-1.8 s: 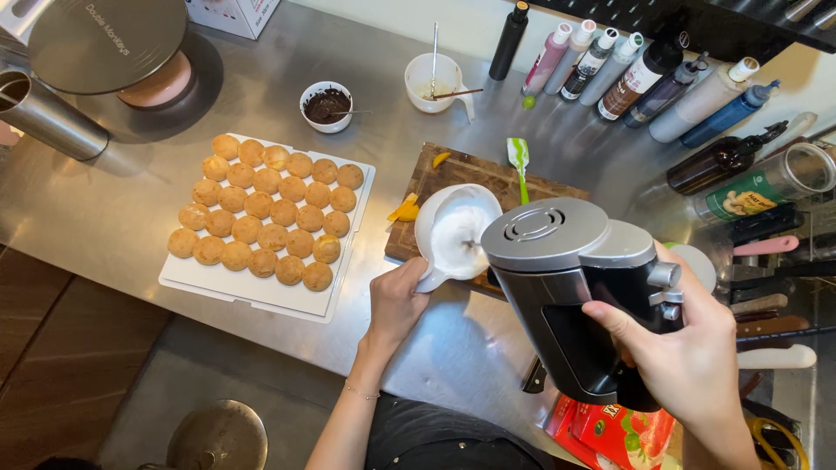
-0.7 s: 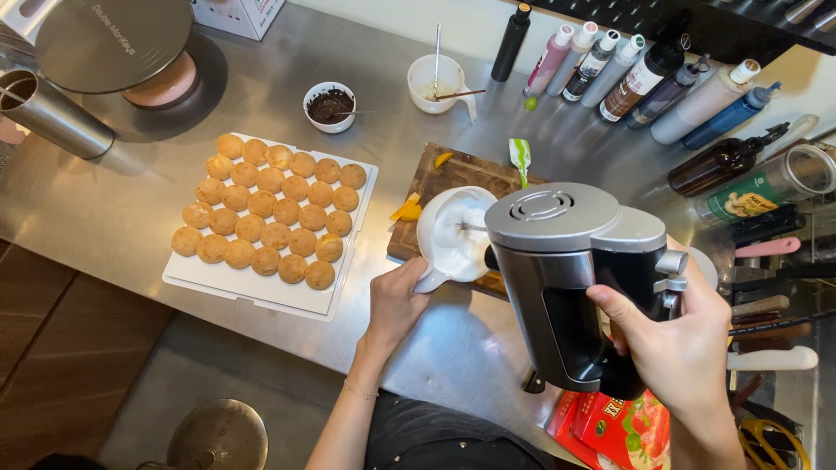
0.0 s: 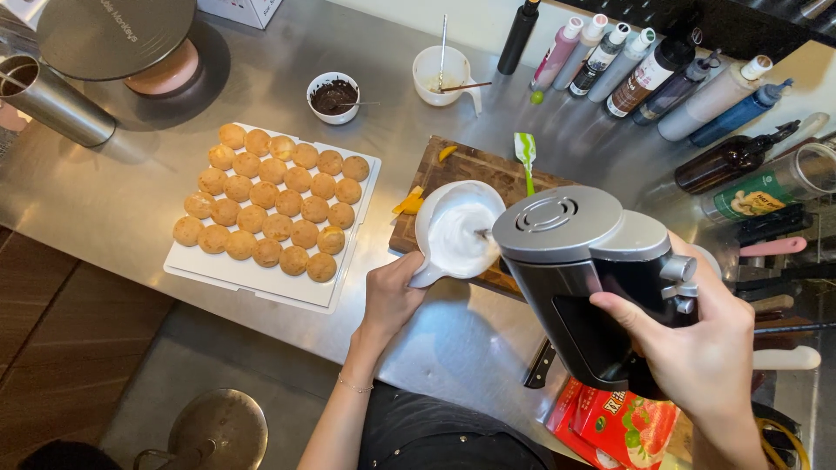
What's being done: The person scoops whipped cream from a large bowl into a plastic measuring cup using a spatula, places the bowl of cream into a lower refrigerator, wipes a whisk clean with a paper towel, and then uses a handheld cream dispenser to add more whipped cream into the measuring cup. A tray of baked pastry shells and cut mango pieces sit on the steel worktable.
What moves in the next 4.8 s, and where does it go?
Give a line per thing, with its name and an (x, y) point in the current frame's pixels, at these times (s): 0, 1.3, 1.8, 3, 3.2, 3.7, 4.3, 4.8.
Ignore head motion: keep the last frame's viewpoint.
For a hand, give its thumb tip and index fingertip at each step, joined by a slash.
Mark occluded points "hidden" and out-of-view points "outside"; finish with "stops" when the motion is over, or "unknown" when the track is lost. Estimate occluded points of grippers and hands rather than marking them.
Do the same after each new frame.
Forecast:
silver and black electric hand mixer: (588, 283) (579, 295) (595, 285) (591, 279) (577, 299) (585, 288) (588, 285) (576, 297)
right hand: (602, 295)/(642, 238) (601, 313)/(632, 258) (613, 298)/(649, 248) (598, 297)/(641, 249) (593, 317)/(629, 266) (598, 308)/(632, 268) (601, 300)/(635, 258) (593, 309)/(627, 262)

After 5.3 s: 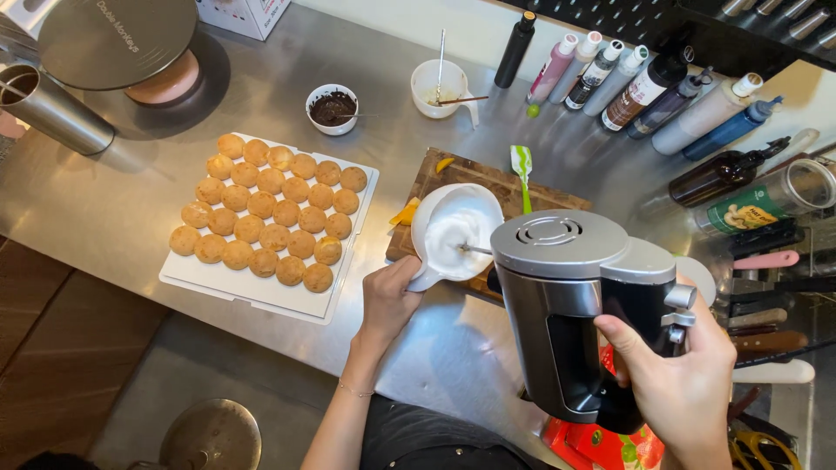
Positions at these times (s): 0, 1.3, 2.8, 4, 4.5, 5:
silver and black electric hand mixer: (583, 309) (574, 304) (556, 285) (556, 293) (580, 273) (571, 272)
right hand: (600, 317)/(630, 278) (593, 309)/(624, 269) (570, 296)/(594, 240) (573, 305)/(598, 249) (592, 277)/(617, 236) (583, 276)/(614, 224)

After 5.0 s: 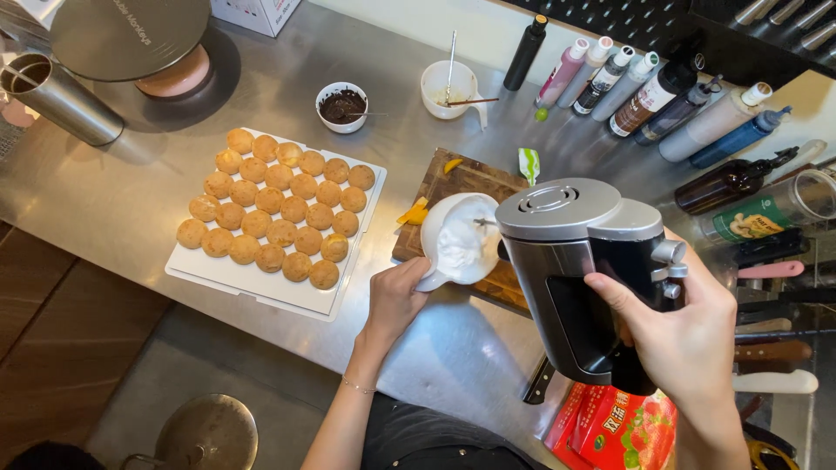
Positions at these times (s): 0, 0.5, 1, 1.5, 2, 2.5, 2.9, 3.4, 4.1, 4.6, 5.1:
silver and black electric hand mixer: (583, 274) (576, 281) (590, 282) (573, 299) (571, 297) (574, 294) (567, 291) (572, 278) (576, 291) (576, 281) (579, 292)
white plastic measuring cup of whipped cream: (462, 239) (464, 233) (458, 231) (462, 234) (455, 230) (453, 228) (455, 229) (458, 231) (454, 228) (455, 231) (450, 220)
left hand: (432, 280)/(423, 274) (445, 276)/(428, 271) (428, 275)/(417, 272) (435, 278)/(426, 271) (438, 275)/(417, 270) (430, 272)/(415, 272) (427, 272)/(415, 270) (427, 272)/(418, 271) (424, 272)/(409, 273) (415, 274)/(416, 269) (416, 268)/(407, 270)
right hand: (594, 279)/(627, 228) (596, 289)/(622, 245) (604, 285)/(633, 244) (590, 299)/(618, 253) (593, 310)/(618, 269) (594, 301)/(623, 251) (586, 301)/(620, 250) (584, 290)/(614, 249) (596, 302)/(622, 274) (585, 290)/(621, 254) (598, 300)/(624, 274)

